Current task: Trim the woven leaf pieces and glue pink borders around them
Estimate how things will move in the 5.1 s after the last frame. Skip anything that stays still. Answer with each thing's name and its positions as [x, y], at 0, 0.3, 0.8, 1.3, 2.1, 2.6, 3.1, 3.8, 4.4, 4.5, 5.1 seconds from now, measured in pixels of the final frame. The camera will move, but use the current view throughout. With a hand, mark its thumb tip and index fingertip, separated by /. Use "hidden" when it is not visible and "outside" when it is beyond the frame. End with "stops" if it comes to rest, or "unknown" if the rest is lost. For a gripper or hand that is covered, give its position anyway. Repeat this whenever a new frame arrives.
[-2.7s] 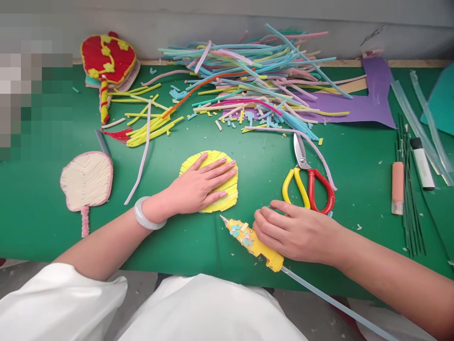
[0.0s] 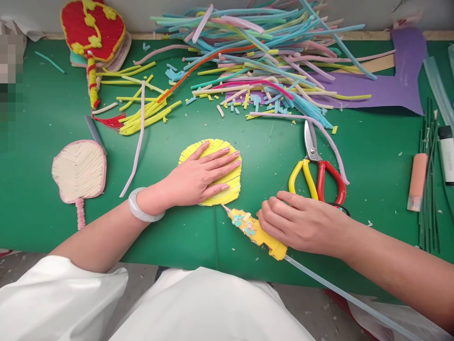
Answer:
yellow hot glue gun: [264, 236] [267, 236] [270, 234] [274, 233] [279, 228] [281, 226] [282, 223] [283, 220] [283, 215] [283, 215] [284, 211]
right hand: [264, 218]/[264, 217] [265, 218]/[267, 217] [268, 216]/[271, 216] [273, 214]/[277, 217] [278, 209]/[283, 213] [281, 207]/[286, 211] [282, 205]/[287, 209] [283, 201]/[291, 208] [285, 194]/[293, 204] [284, 194]/[293, 204] [285, 191]/[292, 200]

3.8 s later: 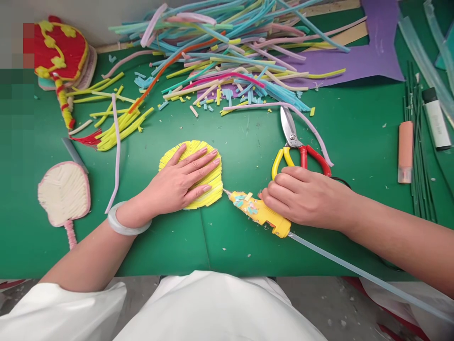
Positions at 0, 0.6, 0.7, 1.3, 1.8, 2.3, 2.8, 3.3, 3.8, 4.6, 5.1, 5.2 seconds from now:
yellow hot glue gun: [267, 214] [267, 209] [267, 209] [268, 204] [267, 202] [265, 198] [264, 194] [263, 189] [262, 186] [260, 180] [258, 176] [258, 176]
right hand: [265, 194]/[275, 200] [265, 188]/[276, 196] [265, 187]/[276, 196] [266, 184]/[275, 192] [268, 180]/[276, 190] [268, 176]/[274, 186] [269, 173]/[271, 183] [268, 170]/[271, 181] [266, 168]/[269, 179] [265, 165]/[268, 175] [265, 162]/[265, 173] [265, 162]/[265, 173]

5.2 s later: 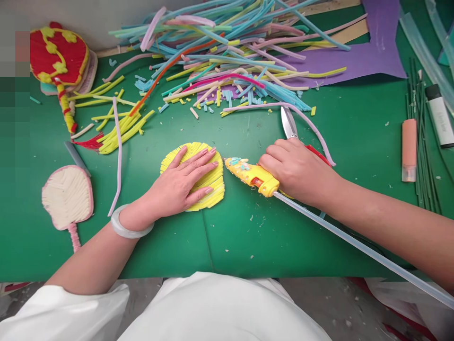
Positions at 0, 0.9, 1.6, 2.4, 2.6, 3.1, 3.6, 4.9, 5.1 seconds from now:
yellow hot glue gun: [260, 177] [265, 167] [368, 124] [380, 134] stops
pale pink pipe cleaner: [289, 105] [289, 105] [289, 105] [278, 98] [279, 143] [270, 200] [271, 197] [269, 189] [269, 187]
left hand: [211, 188]/[220, 164] [212, 189]/[219, 164] [211, 189]/[217, 161] [209, 188]/[218, 164] [187, 177]/[200, 160] [196, 196]/[204, 199] [205, 215]/[206, 205] [202, 207]/[209, 204] [202, 207]/[214, 198]
right hand: [266, 163]/[267, 173] [267, 158]/[269, 166] [378, 137]/[372, 118] [271, 96]/[264, 101] [265, 153]/[248, 151] [248, 210]/[233, 212] [246, 205]/[237, 210] [243, 200]/[239, 202] [242, 197]/[240, 201]

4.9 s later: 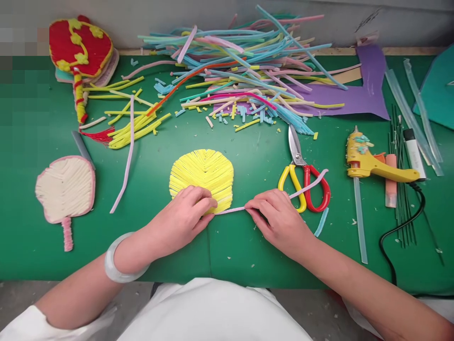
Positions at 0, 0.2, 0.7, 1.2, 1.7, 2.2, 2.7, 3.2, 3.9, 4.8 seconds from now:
pale pink pipe cleaner: [274, 201] [274, 199] [273, 192] [270, 191] [270, 191] [271, 191] [269, 185] [266, 183] [263, 172] [243, 160]
left hand: [211, 212]/[217, 209] [210, 212]/[223, 204] [210, 212]/[224, 203] [210, 215]/[221, 205] [208, 212]/[220, 206] [206, 211]/[225, 205] [206, 213]/[228, 204] [206, 211]/[222, 207] stops
right hand: [250, 208]/[247, 210] [250, 206]/[247, 209] [248, 200]/[244, 203] [246, 200]/[244, 203] [246, 200]/[244, 203] [247, 199]/[244, 202] [245, 195]/[243, 198] [244, 193]/[241, 196] [239, 187]/[248, 190] [233, 189]/[235, 180]

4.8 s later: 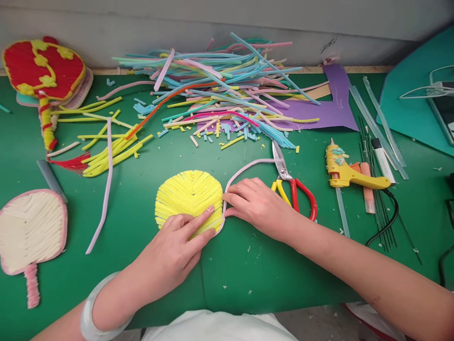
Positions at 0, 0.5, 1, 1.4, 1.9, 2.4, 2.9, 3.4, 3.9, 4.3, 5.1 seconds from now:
pale pink pipe cleaner: [231, 180] [226, 182] [224, 181] [224, 180] [223, 182] [222, 180] [222, 180] [222, 181] [222, 181] [224, 183] [224, 185]
right hand: [223, 213]/[225, 202] [223, 214]/[224, 197] [223, 211]/[220, 187] [226, 200]/[222, 186] [230, 199]/[219, 185] [230, 199]/[219, 177] [236, 207]/[218, 180] [228, 225]/[216, 183] [217, 234]/[213, 184] [220, 232]/[217, 213] [212, 234]/[211, 241]

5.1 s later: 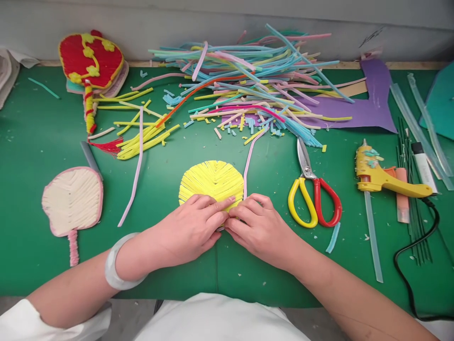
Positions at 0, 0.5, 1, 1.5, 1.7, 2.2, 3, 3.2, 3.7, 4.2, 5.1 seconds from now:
left hand: [220, 230]/[234, 215] [219, 231]/[235, 212] [219, 232]/[232, 215] [222, 225]/[228, 217] [221, 223]/[226, 220] [218, 223]/[235, 214] [219, 222]/[238, 211] [218, 222]/[238, 211] [217, 222]/[238, 211] [218, 221]/[240, 210] [218, 222]/[238, 214]
right hand: [232, 222]/[230, 229] [228, 222]/[230, 228] [227, 221]/[229, 226] [226, 223]/[229, 227] [234, 219]/[236, 220] [241, 217]/[248, 214] [243, 206]/[247, 210] [243, 206]/[246, 208] [242, 205]/[245, 206] [241, 205]/[244, 204] [242, 205]/[244, 200]

